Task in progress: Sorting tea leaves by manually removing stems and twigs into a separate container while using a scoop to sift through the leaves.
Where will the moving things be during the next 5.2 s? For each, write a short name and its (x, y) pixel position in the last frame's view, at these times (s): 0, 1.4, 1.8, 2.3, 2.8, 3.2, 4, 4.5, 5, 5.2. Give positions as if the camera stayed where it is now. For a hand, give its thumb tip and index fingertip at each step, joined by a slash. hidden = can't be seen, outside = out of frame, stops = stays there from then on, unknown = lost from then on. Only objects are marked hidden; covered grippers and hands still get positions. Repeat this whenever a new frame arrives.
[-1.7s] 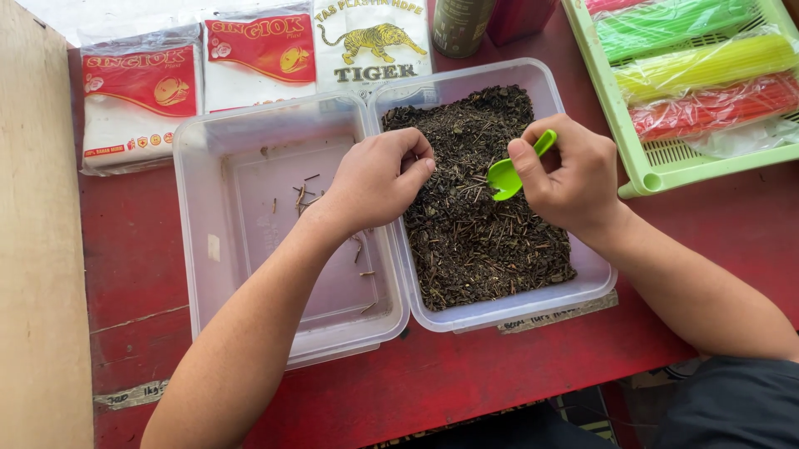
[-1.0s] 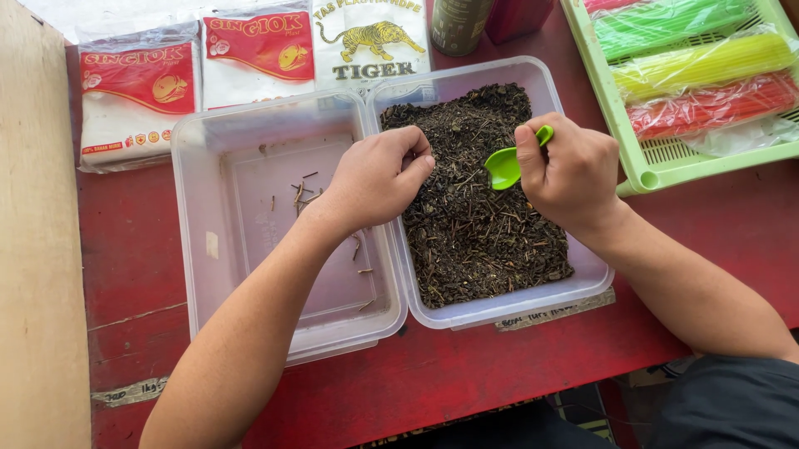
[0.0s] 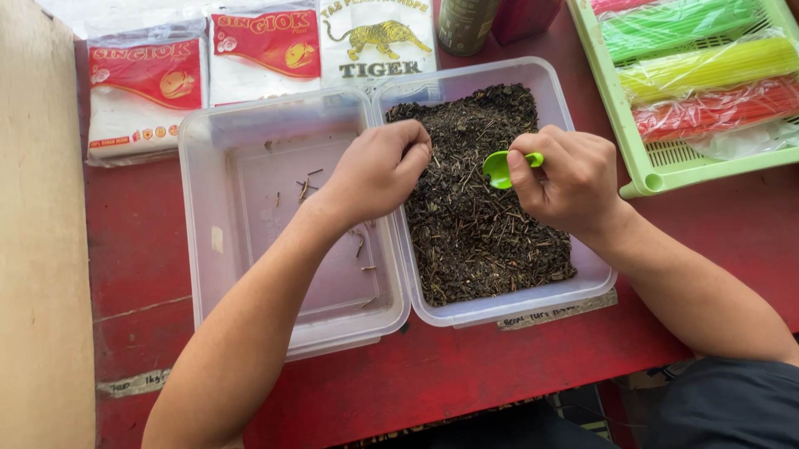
green plastic scoop: (507, 167) (520, 127) (515, 158) (509, 154) (524, 113) (524, 152) (516, 162) (511, 166) (506, 167) (504, 165)
left hand: (423, 145)/(426, 159) (387, 177)/(371, 178) (451, 156)/(440, 159) (451, 153)/(442, 160) (455, 154)/(448, 161) (453, 163)/(450, 162) (455, 170)/(445, 169) stops
right hand: (512, 151)/(512, 155) (546, 116)/(526, 114) (522, 135)/(524, 131) (523, 138)/(516, 138) (534, 121)/(533, 117) (538, 148)/(531, 157) (534, 146)/(527, 161) (528, 151)/(521, 166) (523, 155)/(514, 166) (519, 157)/(511, 166)

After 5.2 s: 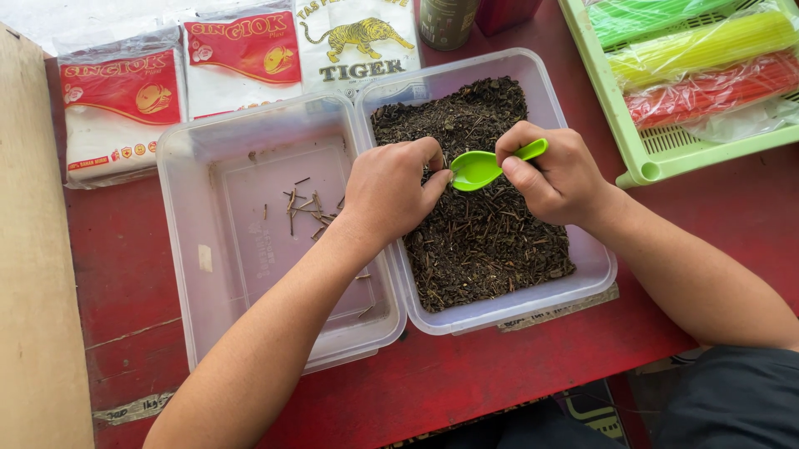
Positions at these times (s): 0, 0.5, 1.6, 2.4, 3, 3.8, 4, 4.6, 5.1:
green plastic scoop: (493, 165) (495, 158) (495, 154) (499, 151) (501, 147) (496, 153) (495, 152) (498, 143) (499, 141)
thin brown tea stem: hidden (453, 168) (448, 164) (455, 157) (449, 152) (422, 182) (446, 164) (404, 168) (368, 170)
left hand: (447, 177)/(434, 171) (444, 159)/(432, 165) (439, 147)/(431, 154) (447, 160)/(430, 171) (442, 161)/(429, 170) (413, 176)/(416, 178) (434, 167)/(426, 177) (439, 174)/(421, 181) (364, 180)/(364, 176)
right hand: (508, 156)/(500, 165) (513, 147)/(501, 158) (514, 151)/(502, 154) (519, 150)/(507, 152) (518, 146)/(510, 152) (509, 156)/(502, 161) (508, 148)/(500, 156) (512, 138)/(509, 148) (513, 134)/(512, 146)

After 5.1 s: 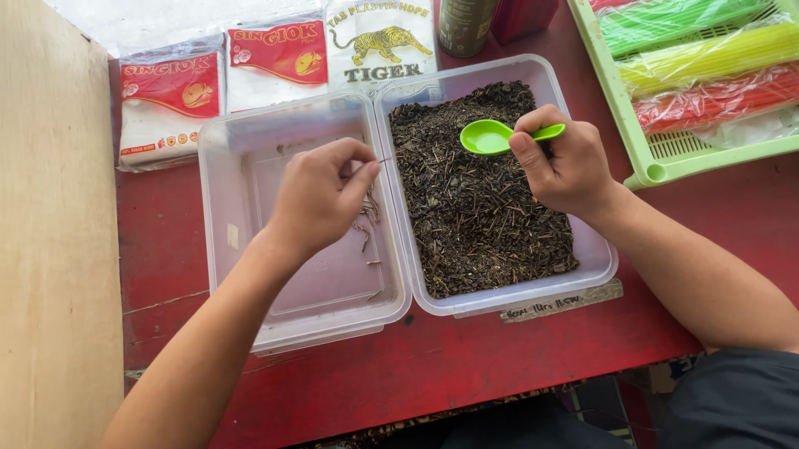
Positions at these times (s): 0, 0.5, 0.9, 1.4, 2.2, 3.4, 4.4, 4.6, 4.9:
green plastic scoop: (506, 137) (499, 139) (504, 142) (486, 136) (500, 129) (500, 152) stops
left hand: (379, 168)/(380, 165) (310, 184)/(300, 193) (364, 184)/(356, 182) (437, 178)/(433, 174) (438, 179)/(429, 181) (439, 178)/(432, 181) (438, 182)/(444, 169) stops
right hand: (519, 130)/(519, 142) (510, 137)/(509, 143) (515, 137)/(509, 146) (498, 142)/(487, 137) (515, 134)/(502, 129) (517, 144)/(504, 151) (515, 134)/(502, 137) (512, 137)/(499, 138) (517, 143)/(502, 145)

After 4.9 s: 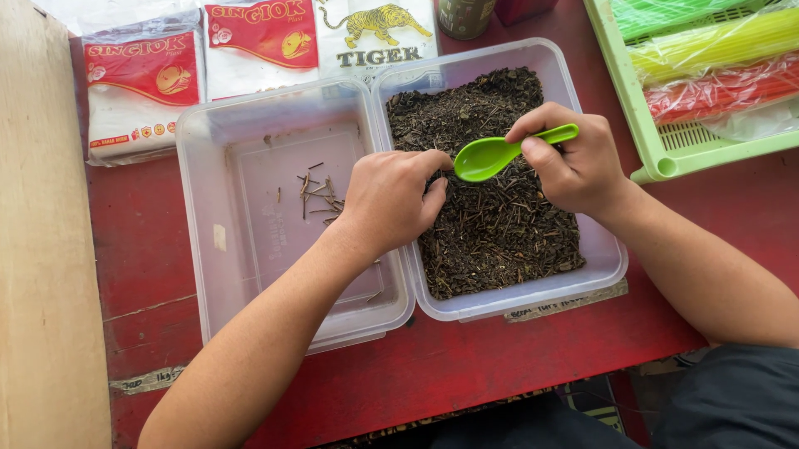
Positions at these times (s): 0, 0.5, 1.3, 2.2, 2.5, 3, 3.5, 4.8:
green plastic scoop: (508, 151) (497, 163) (503, 153) (501, 139) (501, 140) (499, 144) (522, 139) (503, 160)
left hand: (439, 184)/(448, 166) (436, 186)/(447, 169) (441, 168)/(446, 163) (437, 164)/(446, 155) (416, 142)/(428, 135) (327, 185)/(331, 173) (428, 176)/(418, 178) (441, 181)/(420, 168)
right hand: (528, 137)/(511, 140) (520, 165)/(502, 164) (524, 156)/(507, 155) (520, 144)/(504, 147) (520, 143)/(504, 146) (517, 143)/(506, 146) (544, 140)/(527, 135) (521, 133)/(507, 139)

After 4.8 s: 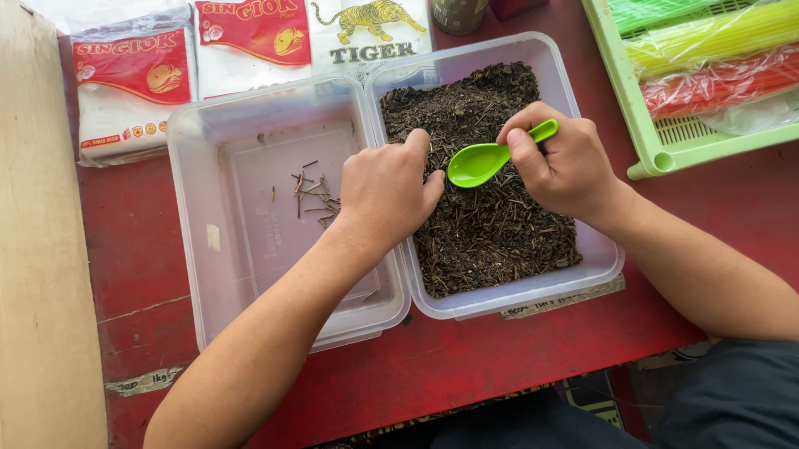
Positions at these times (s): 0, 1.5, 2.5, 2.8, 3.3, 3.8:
green plastic scoop: (498, 156) (504, 136) (499, 133) (505, 121) (523, 147) (521, 149)
left hand: (436, 178)/(415, 165) (457, 154)/(420, 171) (373, 166)/(361, 177) (361, 206)/(339, 213) (442, 177)/(414, 181) (445, 179)/(425, 178)
right hand: (516, 128)/(502, 135) (526, 109)/(508, 121) (514, 136)/(500, 131) (522, 123)/(506, 118) (540, 130)/(531, 138) (537, 132)/(529, 136)

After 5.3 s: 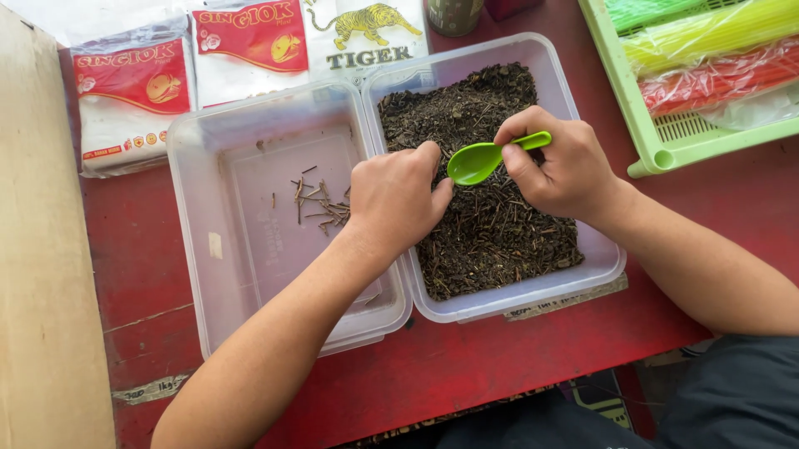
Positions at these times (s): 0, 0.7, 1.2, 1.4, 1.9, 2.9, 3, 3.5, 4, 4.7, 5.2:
green plastic scoop: (493, 156) (495, 150) (497, 149) (497, 154) (502, 149) (503, 149) (506, 141) (506, 130) stops
left hand: (446, 183)/(428, 180) (442, 185)/(424, 182) (448, 176)/(424, 178) (447, 185)/(425, 182) (444, 175)/(425, 178) (445, 171)/(426, 172) (441, 166)/(425, 172) (444, 165)/(428, 176) (436, 155)/(429, 168) (345, 214)/(326, 232) (422, 178)/(403, 187)
right hand: (510, 142)/(501, 141) (512, 132)/(503, 133) (512, 128)/(504, 135) (512, 132)/(503, 134) (518, 125)/(510, 128) (521, 122)/(512, 129) (522, 115)/(513, 123) (524, 122)/(517, 118) (513, 132)/(506, 131) (522, 131)/(514, 130) (520, 121)/(514, 121)

